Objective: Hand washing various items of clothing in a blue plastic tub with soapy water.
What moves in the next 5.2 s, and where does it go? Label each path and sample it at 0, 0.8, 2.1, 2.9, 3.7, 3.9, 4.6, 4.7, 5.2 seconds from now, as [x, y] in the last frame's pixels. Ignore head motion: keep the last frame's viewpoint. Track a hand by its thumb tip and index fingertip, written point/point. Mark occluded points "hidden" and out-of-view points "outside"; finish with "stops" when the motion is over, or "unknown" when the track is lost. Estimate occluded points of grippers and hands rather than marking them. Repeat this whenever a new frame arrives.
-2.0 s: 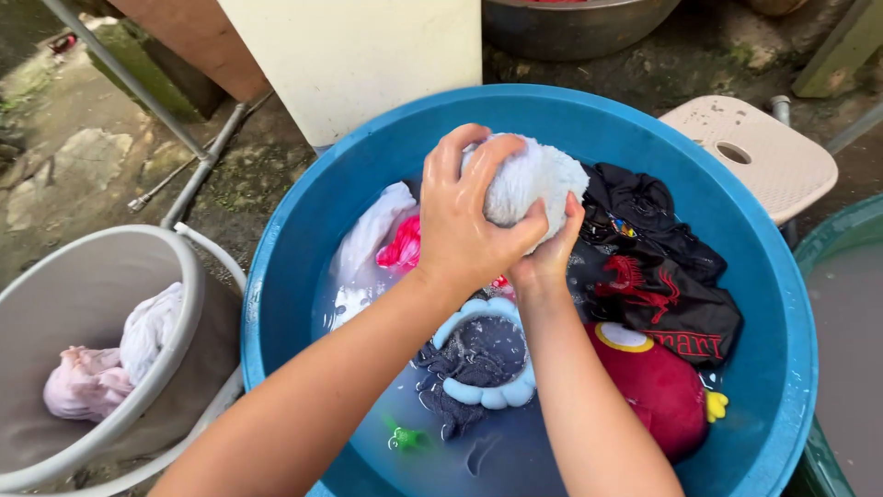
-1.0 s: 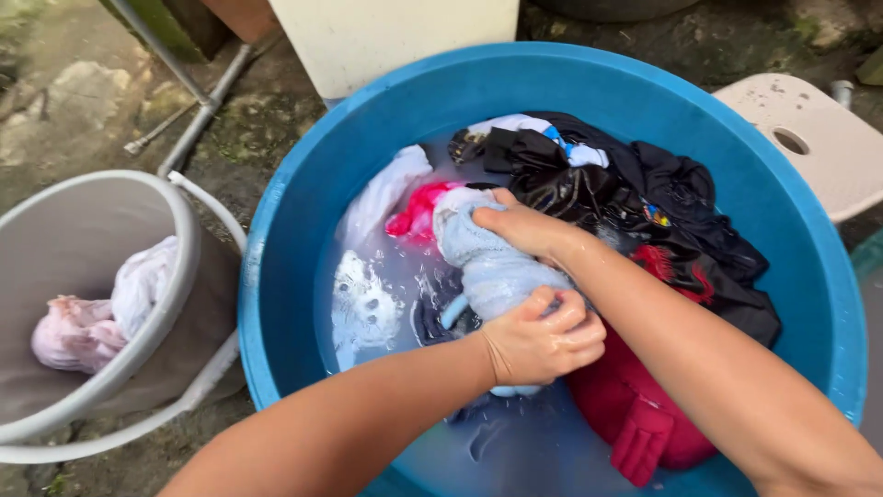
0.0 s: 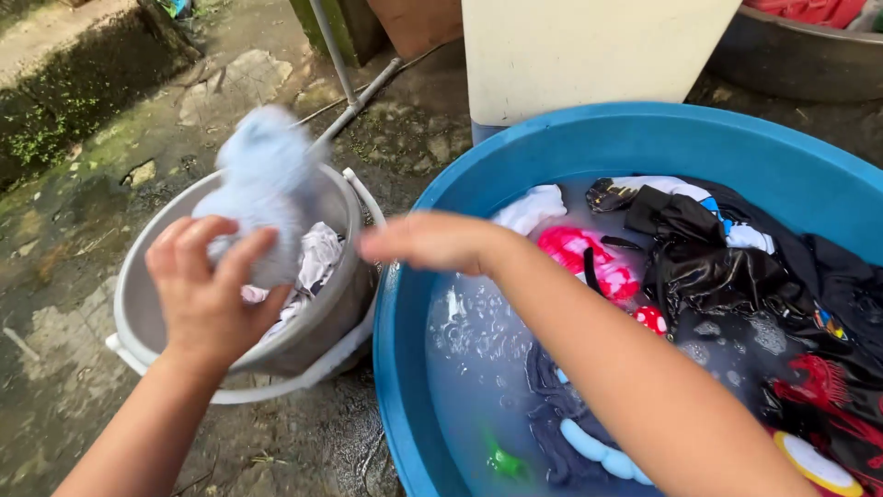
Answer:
light blue towel: [258, 193] [223, 273] stops
white garment with dark trim: [528, 211] [507, 253] [618, 256] [621, 253] [619, 299] [619, 311] [634, 275] [634, 275] [653, 301]
left hand: [293, 280]/[281, 241] [501, 273]/[485, 229] [597, 63]/[615, 78] [549, 251]/[646, 267] [596, 259]/[624, 262] [606, 258]/[649, 272] [620, 229]/[621, 233] [629, 236]/[626, 238] [642, 236]/[684, 248]
right hand: [387, 225]/[372, 219] [491, 360]/[497, 343] [547, 296]/[619, 269] [660, 207]/[650, 198] [656, 309]/[619, 315] [639, 322]/[599, 346] [629, 327]/[719, 275] [639, 339]/[693, 286] [683, 333]/[636, 301]

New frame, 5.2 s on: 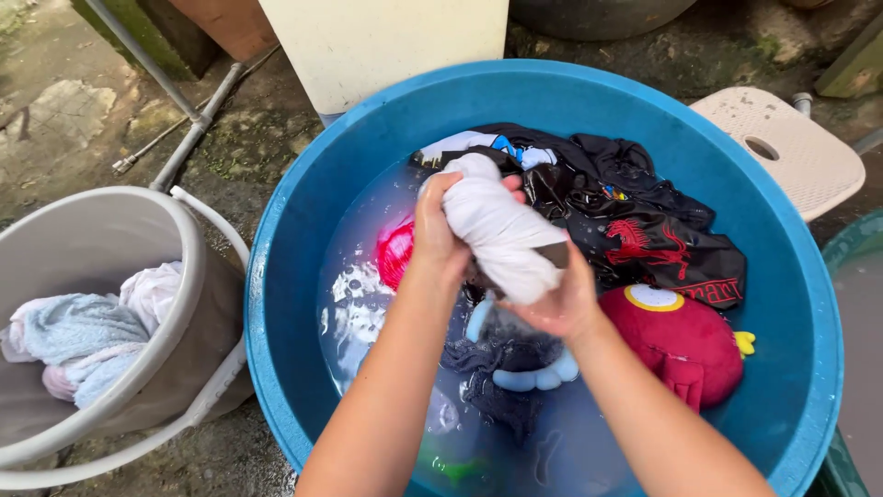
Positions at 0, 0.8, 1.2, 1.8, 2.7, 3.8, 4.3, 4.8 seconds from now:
white garment with dark trim: [499, 232] [519, 293] [517, 299] [517, 273] [143, 170] [91, 343] stops
green garment: [459, 469] [459, 469] [459, 469] [459, 469] hidden [420, 416] [473, 294] [509, 268]
left hand: [464, 177]/[506, 178] [557, 287]/[519, 271] [533, 234]/[555, 265] [537, 260]/[530, 266] [222, 170]/[145, 125] [437, 265]/[414, 266] [453, 298]/[452, 268] [458, 187]/[478, 186]
right hand: [531, 251]/[498, 238] [517, 209]/[521, 212] [557, 216]/[529, 213] [552, 179]/[537, 188] [392, 192]/[389, 200] [462, 401]/[457, 385] [525, 191]/[520, 197] [549, 185]/[573, 201]

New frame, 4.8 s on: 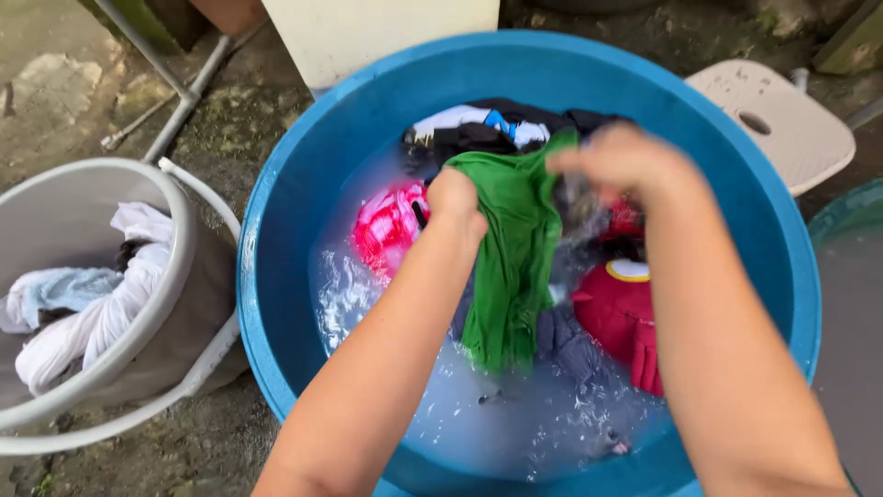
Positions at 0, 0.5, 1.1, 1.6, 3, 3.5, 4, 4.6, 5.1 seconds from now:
green garment: [510, 242] [497, 178] [502, 176] [522, 208] [460, 272] [136, 224] [152, 258] stops
blue, white and black printed jersey: [479, 126] [479, 126] [479, 126] [479, 126] [479, 126] [476, 112] [498, 151] [482, 184] [466, 216]
left hand: [459, 165]/[479, 164] [382, 121]/[399, 114] [452, 170]/[487, 170] [479, 184]/[514, 187] [489, 324]/[498, 311] [100, 144]/[63, 141] [389, 149]/[368, 122] [478, 232]/[471, 217] [451, 251]/[445, 256]
right hand: [551, 161]/[574, 178] [527, 172]/[525, 169] [562, 153]/[516, 128] [556, 189]/[510, 197] [437, 246]/[439, 270] [438, 140]/[446, 135] [495, 212]/[504, 202] [498, 298]/[490, 292] [475, 291]/[485, 261]

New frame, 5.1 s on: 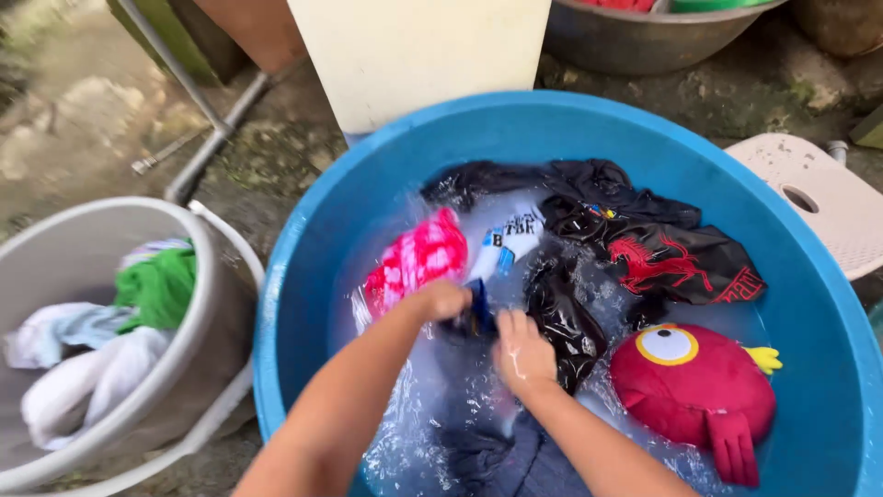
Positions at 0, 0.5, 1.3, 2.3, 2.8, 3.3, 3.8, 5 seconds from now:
blue, white and black printed jersey: [490, 269] [449, 248] [551, 284] [540, 351] [403, 291] [80, 296] [63, 308] [63, 308]
black mouse-ear headband with red polka-dot bow: [514, 381] [514, 381] [514, 381] [514, 381] [514, 381] [443, 424] [489, 353] [591, 255]
left hand: [469, 300]/[461, 303] [369, 172]/[378, 178] [488, 229]/[526, 226] [583, 443]/[579, 405] [369, 289]/[361, 282] [34, 271]/outside [469, 322]/[451, 280] [493, 221]/[473, 240]
right hand: [492, 345]/[504, 313] [490, 235]/[490, 219] [611, 246]/[558, 224] [508, 294]/[507, 306] [426, 246]/[415, 272] [449, 397]/[469, 391] [510, 224]/[501, 240] [653, 185]/[619, 162]

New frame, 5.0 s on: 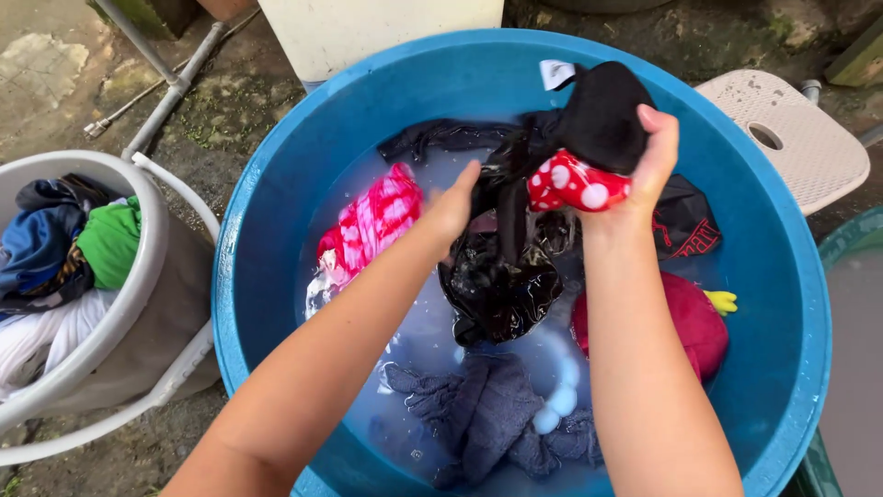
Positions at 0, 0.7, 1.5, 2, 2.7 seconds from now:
black mouse-ear headband with red polka-dot bow: [577, 166] [571, 197] [527, 162] [519, 140] [525, 159]
left hand: [482, 159]/[462, 183] [481, 169]/[486, 157] [470, 114]/[498, 125] [553, 126]/[522, 119] [562, 152]/[542, 155]
right hand: [644, 106]/[610, 84] [612, 138]/[582, 126] [587, 140]/[581, 111] [557, 193]/[543, 162] [528, 186]/[512, 184]

